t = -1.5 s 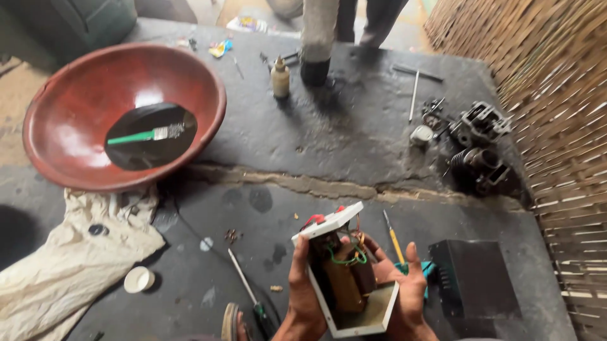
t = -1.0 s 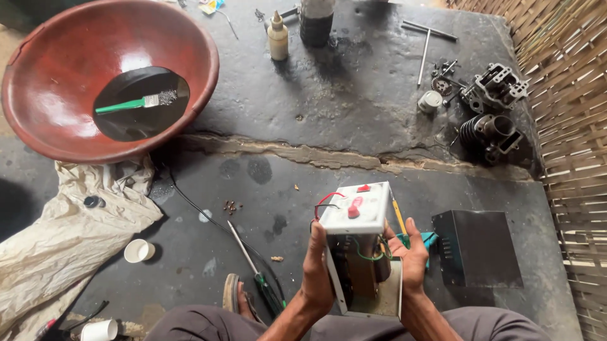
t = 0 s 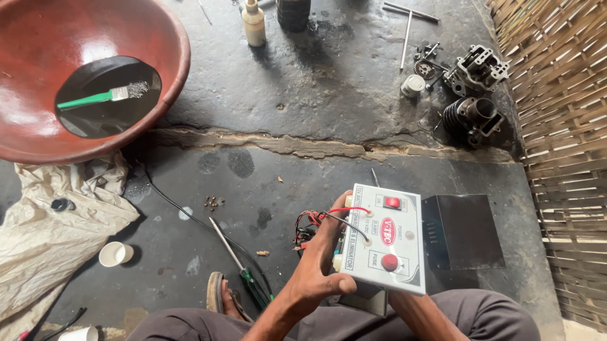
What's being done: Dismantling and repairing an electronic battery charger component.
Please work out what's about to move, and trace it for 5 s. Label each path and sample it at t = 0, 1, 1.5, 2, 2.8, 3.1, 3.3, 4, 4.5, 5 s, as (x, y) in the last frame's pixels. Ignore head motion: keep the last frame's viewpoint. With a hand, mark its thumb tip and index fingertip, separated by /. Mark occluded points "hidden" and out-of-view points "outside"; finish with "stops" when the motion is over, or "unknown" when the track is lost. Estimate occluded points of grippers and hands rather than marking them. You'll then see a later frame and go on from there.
open white battery charger with transformer: (377, 246) (374, 242) (371, 243) (350, 241) (334, 239) (336, 242) (336, 245) (344, 246) stops
red and black leads with alligator clips: (308, 230) (301, 224) (300, 226) (294, 211) (292, 191) (293, 191) stops
left hand: (348, 281)/(348, 195) (348, 280)/(343, 194) (346, 275)/(341, 194) (318, 233)/(331, 194) (286, 206)/(338, 203) (287, 207)/(339, 205) (290, 209)/(335, 210) (324, 209)/(312, 205) (320, 209)/(313, 207) (324, 207)/(306, 210)
right hand: (400, 217)/(371, 205) (394, 269)/(374, 257) (391, 220)/(371, 211) (370, 222)/(352, 214) (379, 210)/(341, 215) (379, 213)/(339, 221) (367, 216)/(335, 237) (350, 226)/(332, 226) (348, 229)/(329, 231) (343, 233)/(328, 236)

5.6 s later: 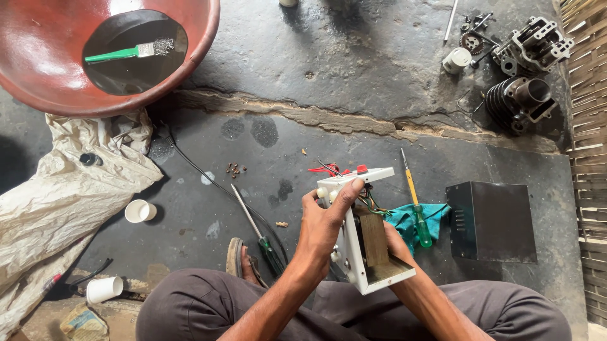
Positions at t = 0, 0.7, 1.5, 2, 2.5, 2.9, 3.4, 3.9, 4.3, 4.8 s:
open white battery charger with transformer: (366, 231) (361, 229) (355, 224) (355, 222) (360, 223) (365, 222) (361, 221) (357, 218) (351, 217) (342, 213)
red and black leads with alligator clips: (324, 169) (329, 168) (327, 165) (325, 165) (330, 166) (334, 168) (336, 166) (336, 164) (338, 166) (340, 161)
left hand: (357, 186)/(331, 190) (346, 181)/(346, 186) (336, 173)/(360, 187) (337, 174)/(354, 187) (340, 183)/(337, 179) (343, 192)/(344, 173) (336, 189)/(353, 171) (326, 174)/(372, 179) (318, 171)/(360, 178) (307, 170)/(337, 176)
right hand: (368, 215)/(350, 217) (368, 211)/(347, 213) (371, 211)/(354, 215) (370, 209)/(353, 211) (383, 198)/(356, 205) (391, 200)/(364, 202) (388, 200)/(371, 193) (397, 204)/(382, 205) (393, 203)/(381, 206) (382, 211)/(374, 209)

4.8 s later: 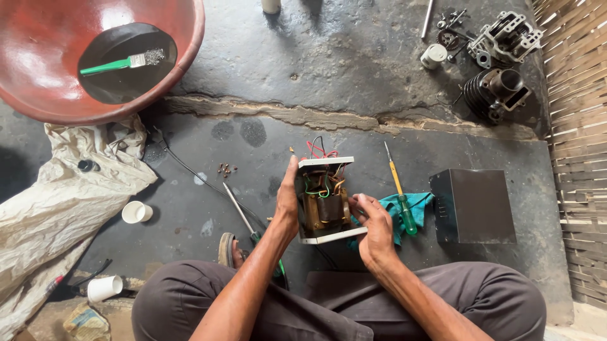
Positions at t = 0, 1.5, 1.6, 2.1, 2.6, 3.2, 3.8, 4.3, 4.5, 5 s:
open white battery charger with transformer: (326, 201) (306, 163) (306, 159) (302, 156) (307, 160) (324, 177) (330, 200) (334, 210) stops
red and black leads with alligator clips: (319, 149) (326, 229) (320, 227) (331, 224) (291, 230) (260, 187) stops
left hand: (291, 160)/(321, 166) (278, 145)/(313, 149) (277, 143)/(311, 148) (271, 142)/(305, 140) (274, 143)/(307, 141) (298, 159)/(323, 160) (327, 187)/(327, 179) (337, 198)/(325, 185) (336, 198)/(312, 187) (292, 168)/(272, 151)
right hand: (364, 197)/(358, 196) (327, 230)/(328, 204) (322, 240)/(327, 217) (341, 241)/(351, 218) (293, 233)/(293, 210) (355, 204)/(355, 197) (379, 239)/(368, 244) (363, 256)/(353, 260) (355, 257)/(346, 257) (357, 257)/(346, 255)

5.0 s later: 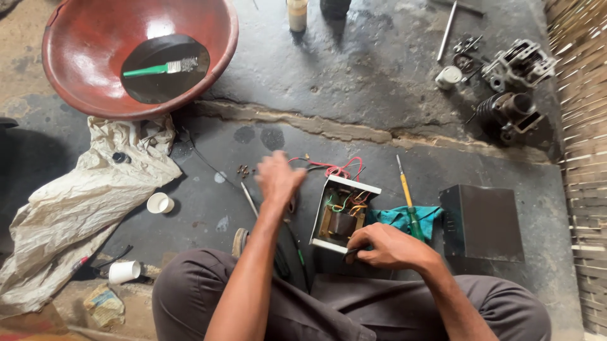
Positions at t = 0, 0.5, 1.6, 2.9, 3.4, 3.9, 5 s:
open white battery charger with transformer: (342, 216) (346, 213) (344, 214) hidden hidden (350, 226) (350, 226)
red and black leads with alligator clips: (318, 167) (312, 164) (304, 169) hidden hidden (326, 183) (324, 178)
left hand: (306, 174)/(288, 158) (295, 176)/(282, 169) (286, 160)/(269, 151) (305, 150)/(273, 99) unknown
right hand: (362, 257)/(352, 255) (362, 255)/(351, 255) (361, 255)/(350, 251) (452, 185)/(534, 153) unknown

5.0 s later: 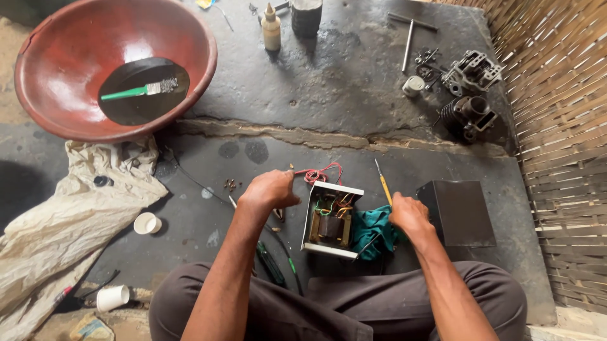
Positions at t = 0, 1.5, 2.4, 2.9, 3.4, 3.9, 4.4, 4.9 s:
open white battery charger with transformer: (332, 221) (331, 220) (334, 221) (330, 222) (332, 225) (342, 250) stops
yellow-shaft screwdriver with green handle: (389, 197) (370, 198) (359, 195) (358, 206) (356, 205) (363, 223) (363, 230) (361, 229)
red and black leads with alligator clips: (305, 176) (287, 186) stops
left hand: (295, 201)/(286, 184) (358, 216)/(358, 210) (352, 213)/(352, 209) (348, 212)/(346, 210) (344, 198)/(341, 185) (342, 218)/(341, 211) (344, 224)/(343, 216) (342, 223)/(343, 216)
right hand: (393, 215)/(398, 204) (380, 197)/(374, 185) (345, 186)/(353, 181) (390, 174)/(394, 206) (378, 186)/(368, 187) (392, 201)/(382, 207) (402, 221)/(391, 230) (401, 220)/(393, 243)

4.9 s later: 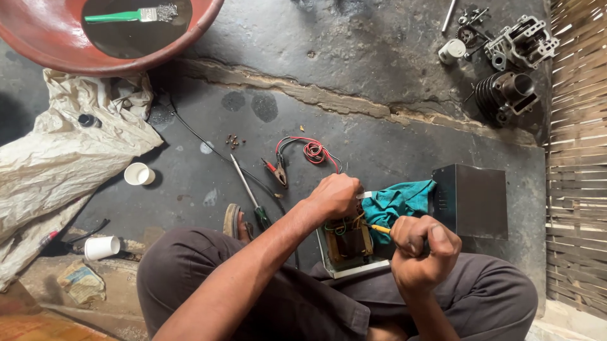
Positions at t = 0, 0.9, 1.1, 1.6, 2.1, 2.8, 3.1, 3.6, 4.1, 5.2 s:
open white battery charger with transformer: (349, 237) (352, 245) (348, 240) (348, 240) (348, 240) (351, 246) (354, 251) (349, 251) stops
yellow-shaft screwdriver with green handle: (385, 230) (394, 246) (389, 245) hidden hidden (392, 242) (396, 248) (391, 240) stops
left hand: (354, 206)/(356, 199) (381, 201)/(377, 191) (462, 230)/(462, 225) (449, 232)/(460, 240) (406, 230)/(424, 215) (379, 243)/(375, 238) (381, 246)/(380, 240) (383, 244)/(387, 238) (374, 243)/(384, 241) (382, 244)/(382, 240)
right hand: (438, 228)/(421, 252) (442, 242)/(422, 248) (444, 238)/(423, 247) (415, 232)/(428, 228) (417, 250)/(413, 259) (445, 241)/(427, 262) (455, 257)/(426, 258) (424, 248)/(414, 241) (419, 243)/(412, 237) (431, 241)/(412, 243)

